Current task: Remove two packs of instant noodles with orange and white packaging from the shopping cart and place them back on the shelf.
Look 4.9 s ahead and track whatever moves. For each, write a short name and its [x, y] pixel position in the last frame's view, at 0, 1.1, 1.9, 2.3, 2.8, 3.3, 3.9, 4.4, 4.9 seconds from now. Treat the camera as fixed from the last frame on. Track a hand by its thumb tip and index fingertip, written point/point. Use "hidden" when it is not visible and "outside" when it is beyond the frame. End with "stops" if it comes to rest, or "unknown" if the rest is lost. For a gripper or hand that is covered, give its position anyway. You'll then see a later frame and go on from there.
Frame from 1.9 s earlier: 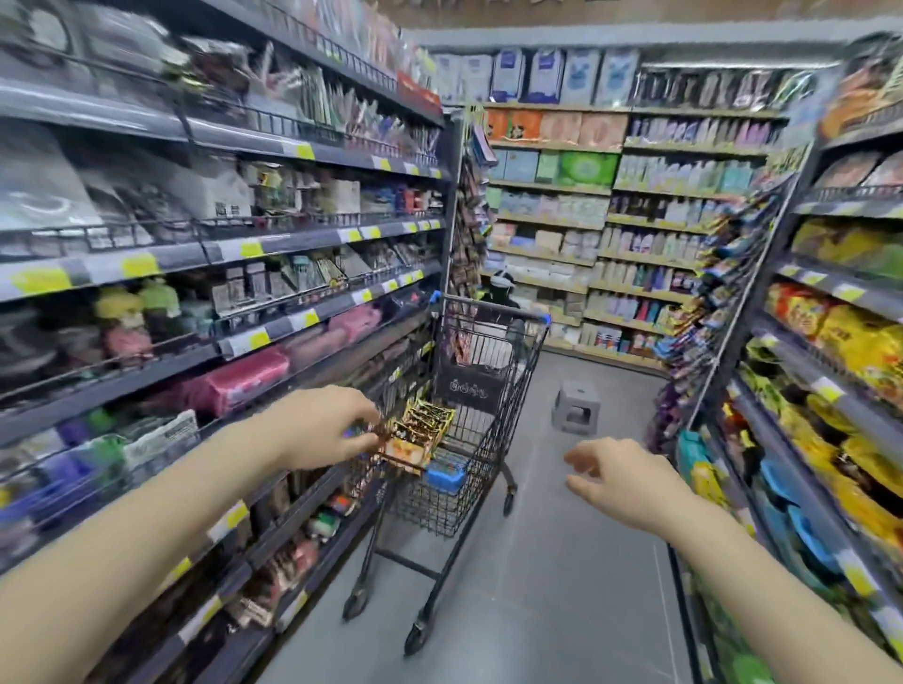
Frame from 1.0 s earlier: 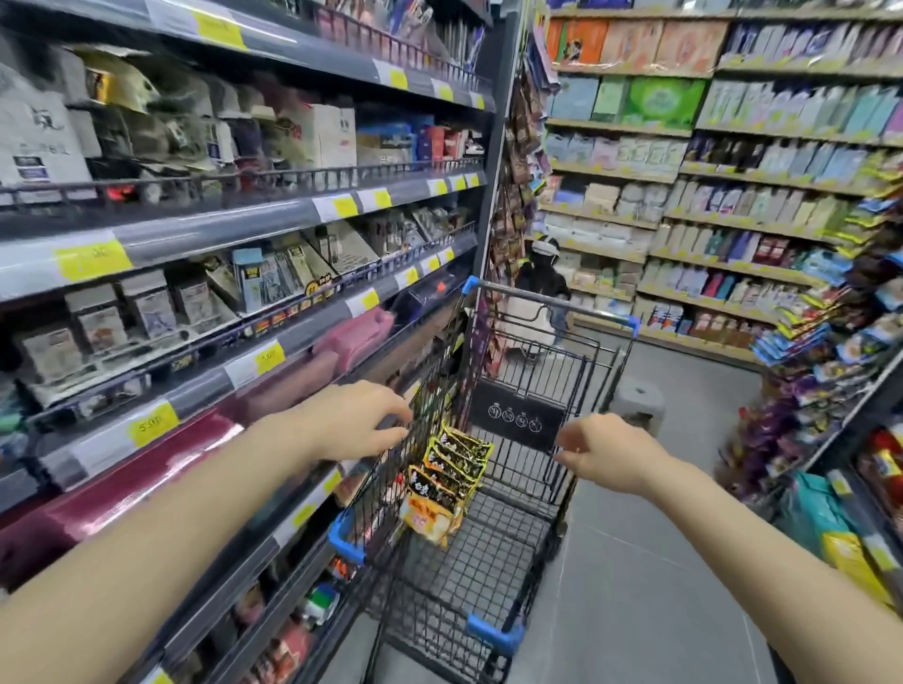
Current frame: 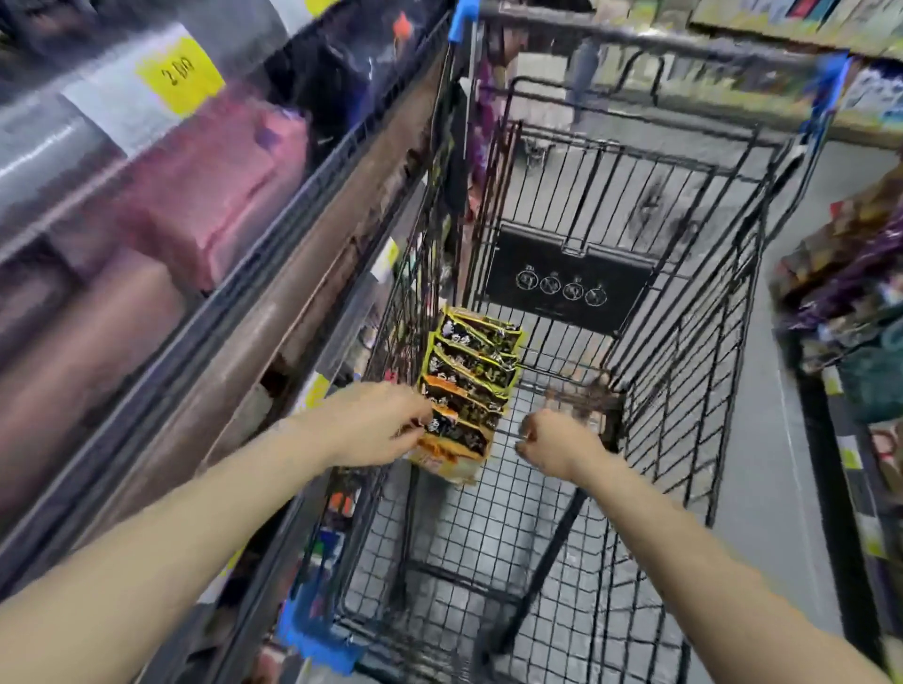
orange and white instant noodle pack: [451, 446] [445, 443] [534, 400] [541, 398] [562, 391] [723, 316] hidden hidden hidden
orange and white instant noodle pack: [460, 402] [460, 402] [454, 420] [464, 427] [479, 425] [535, 298] hidden hidden hidden
left hand: [426, 422]/[425, 417] [407, 440]/[386, 449] [429, 428]/[416, 405] [448, 428]/[423, 392] [476, 415]/[463, 403] [510, 276]/[499, 269] unknown
right hand: [515, 443]/[521, 439] [448, 447]/[456, 440] [547, 400]/[552, 403] [554, 398]/[558, 400] [578, 387]/[581, 394] [775, 304]/[777, 314] unknown

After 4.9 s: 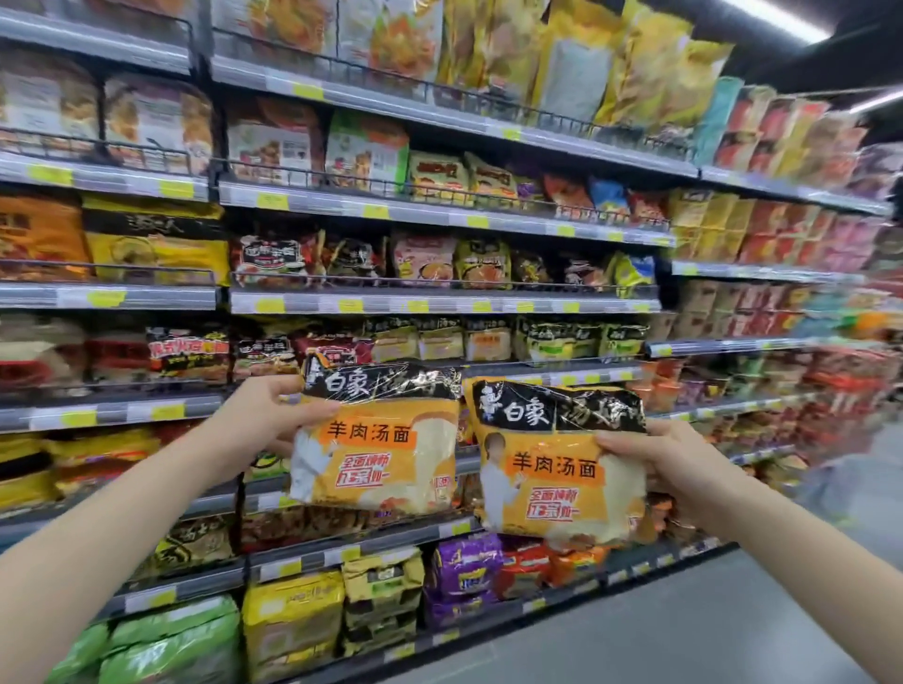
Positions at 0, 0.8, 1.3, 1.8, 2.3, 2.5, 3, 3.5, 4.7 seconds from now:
orange and white instant noodle pack: [556, 463] [585, 379] [557, 352] [536, 368] [512, 337] [501, 338] [496, 345] [502, 349] hidden
orange and white instant noodle pack: [378, 436] [486, 364] [483, 345] [475, 351] [458, 343] [455, 344] [454, 345] [460, 339] [501, 344]
left hand: [342, 405]/[307, 376] [484, 338]/[446, 336] [486, 323]/[447, 323] [474, 342]/[460, 344] [458, 341]/[439, 334] [456, 342]/[437, 335] [456, 339]/[431, 333] [461, 329]/[438, 324] [474, 366]/[475, 359]
right hand: [588, 434]/[593, 443] [607, 361]/[614, 370] [569, 336]/[572, 345] [548, 360]/[544, 368] [519, 324]/[526, 333] [503, 322]/[514, 322] [506, 335]/[512, 337] [488, 325]/[485, 339] [513, 343]/[515, 339]

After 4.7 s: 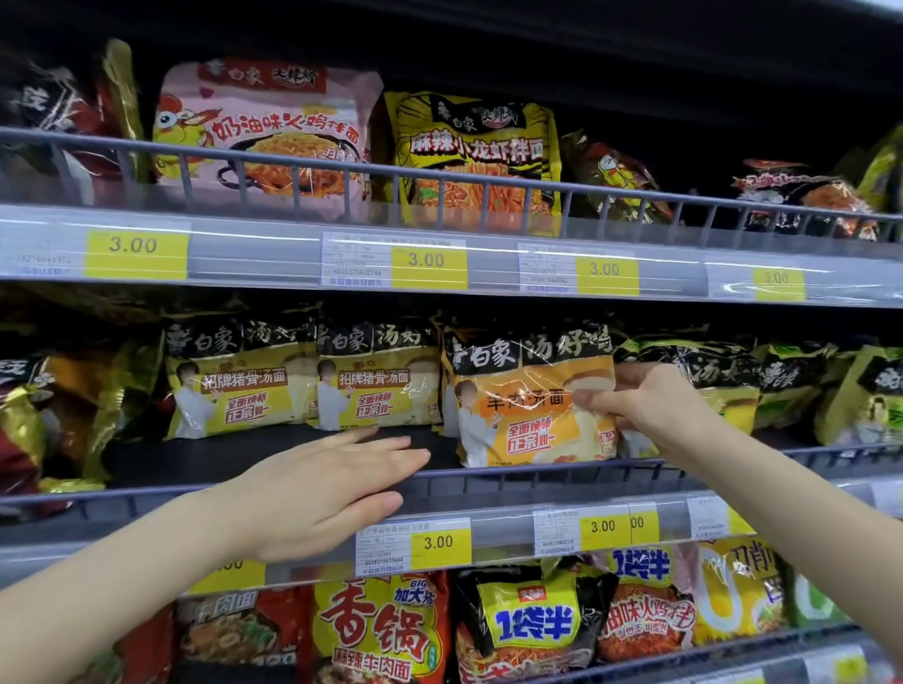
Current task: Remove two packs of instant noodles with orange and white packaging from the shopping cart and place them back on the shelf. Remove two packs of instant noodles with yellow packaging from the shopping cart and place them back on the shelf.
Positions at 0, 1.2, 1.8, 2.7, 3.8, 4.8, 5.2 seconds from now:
orange and white instant noodle pack: [533, 399] [556, 381] [556, 381] hidden hidden hidden hidden
left hand: [399, 494]/[439, 449] [391, 490]/[396, 432] outside unknown
right hand: [569, 398]/[577, 384] [538, 439]/[504, 382] [263, 419]/[300, 374] unknown

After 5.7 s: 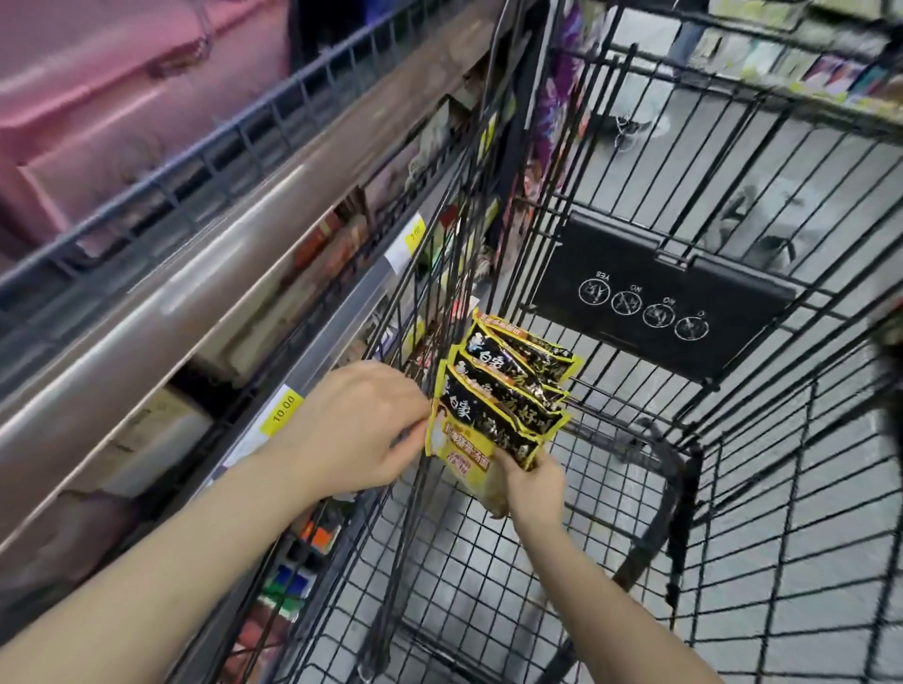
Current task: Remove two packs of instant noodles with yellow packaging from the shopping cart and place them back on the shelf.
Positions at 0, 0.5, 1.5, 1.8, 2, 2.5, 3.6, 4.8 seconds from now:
yellow instant noodle pack: [480, 440] [640, 387] [666, 372] [668, 371] [673, 378] [776, 356] hidden hidden
yellow instant noodle pack: [508, 391] [493, 412] [503, 424] [512, 431] [509, 434] [541, 362] hidden hidden
left hand: [420, 420]/[400, 436] [492, 420]/[482, 410] [482, 425]/[462, 401] [493, 424]/[467, 402] [493, 423]/[466, 399] [534, 339]/[521, 345] unknown
right hand: [497, 448]/[504, 450] [686, 391]/[684, 409] [706, 381]/[725, 401] [712, 382]/[719, 396] [715, 383]/[739, 409] [832, 362]/[848, 379] unknown

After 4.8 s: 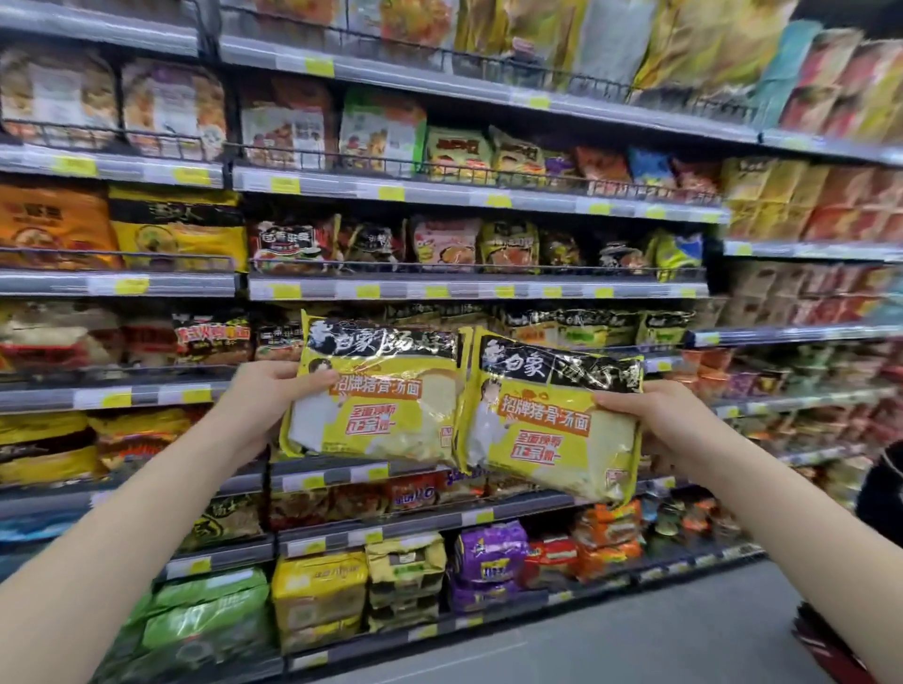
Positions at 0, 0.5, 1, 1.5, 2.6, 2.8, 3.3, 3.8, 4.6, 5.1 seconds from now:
yellow instant noodle pack: [553, 417] [577, 379] [541, 335] [523, 338] [480, 325] stops
yellow instant noodle pack: [377, 389] [458, 349] [463, 312] [459, 318] [433, 339] [433, 336] [433, 335] [440, 331] [443, 323] [430, 321]
left hand: [340, 372]/[338, 385] [428, 335]/[423, 347] [446, 303]/[433, 322] [445, 311]/[434, 327] [414, 333]/[414, 336] [414, 329]/[412, 331] [414, 329]/[413, 332] [421, 325]/[421, 328] [427, 346]/[428, 331] [422, 358]/[414, 351]
right hand: [587, 392]/[606, 407] [605, 364]/[610, 375] [557, 320]/[568, 325] [536, 324]/[542, 328] [490, 305]/[494, 305] [485, 309]/[493, 307] [490, 324]/[493, 313] [477, 311]/[477, 327] [458, 320]/[453, 320] [442, 319]/[442, 319]

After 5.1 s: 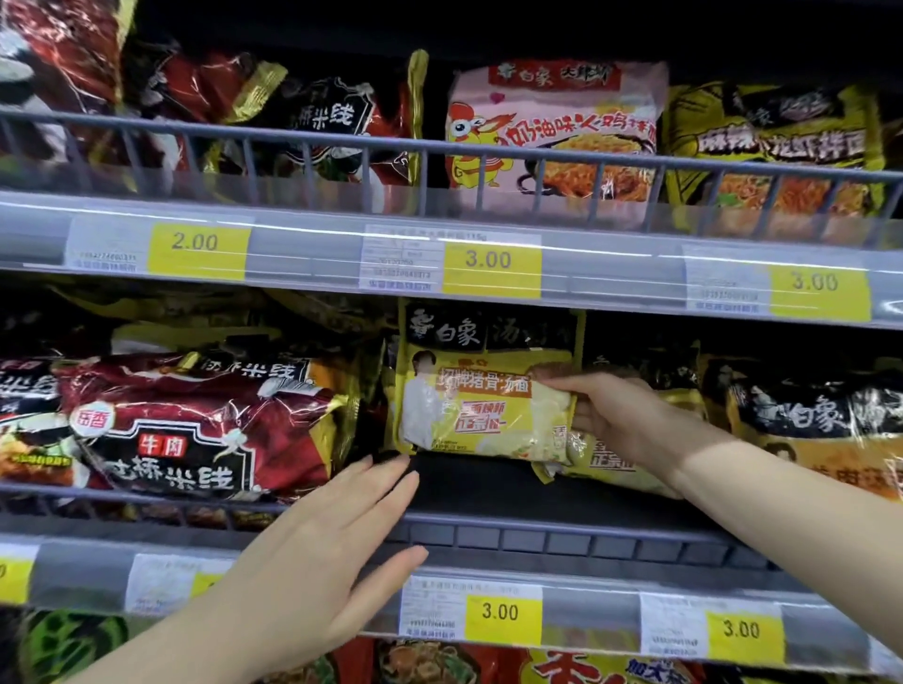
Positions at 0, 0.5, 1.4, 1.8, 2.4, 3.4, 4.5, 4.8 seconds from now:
yellow instant noodle pack: [487, 385] [461, 400] [467, 408] [467, 408] [467, 408] hidden hidden hidden
left hand: [427, 534]/[420, 481] [422, 525]/[417, 480] [435, 574]/[448, 464] [319, 484]/[351, 439] unknown
right hand: [531, 382]/[531, 381] [494, 389]/[518, 402] [557, 500]/[536, 454] [605, 462]/[536, 453] unknown

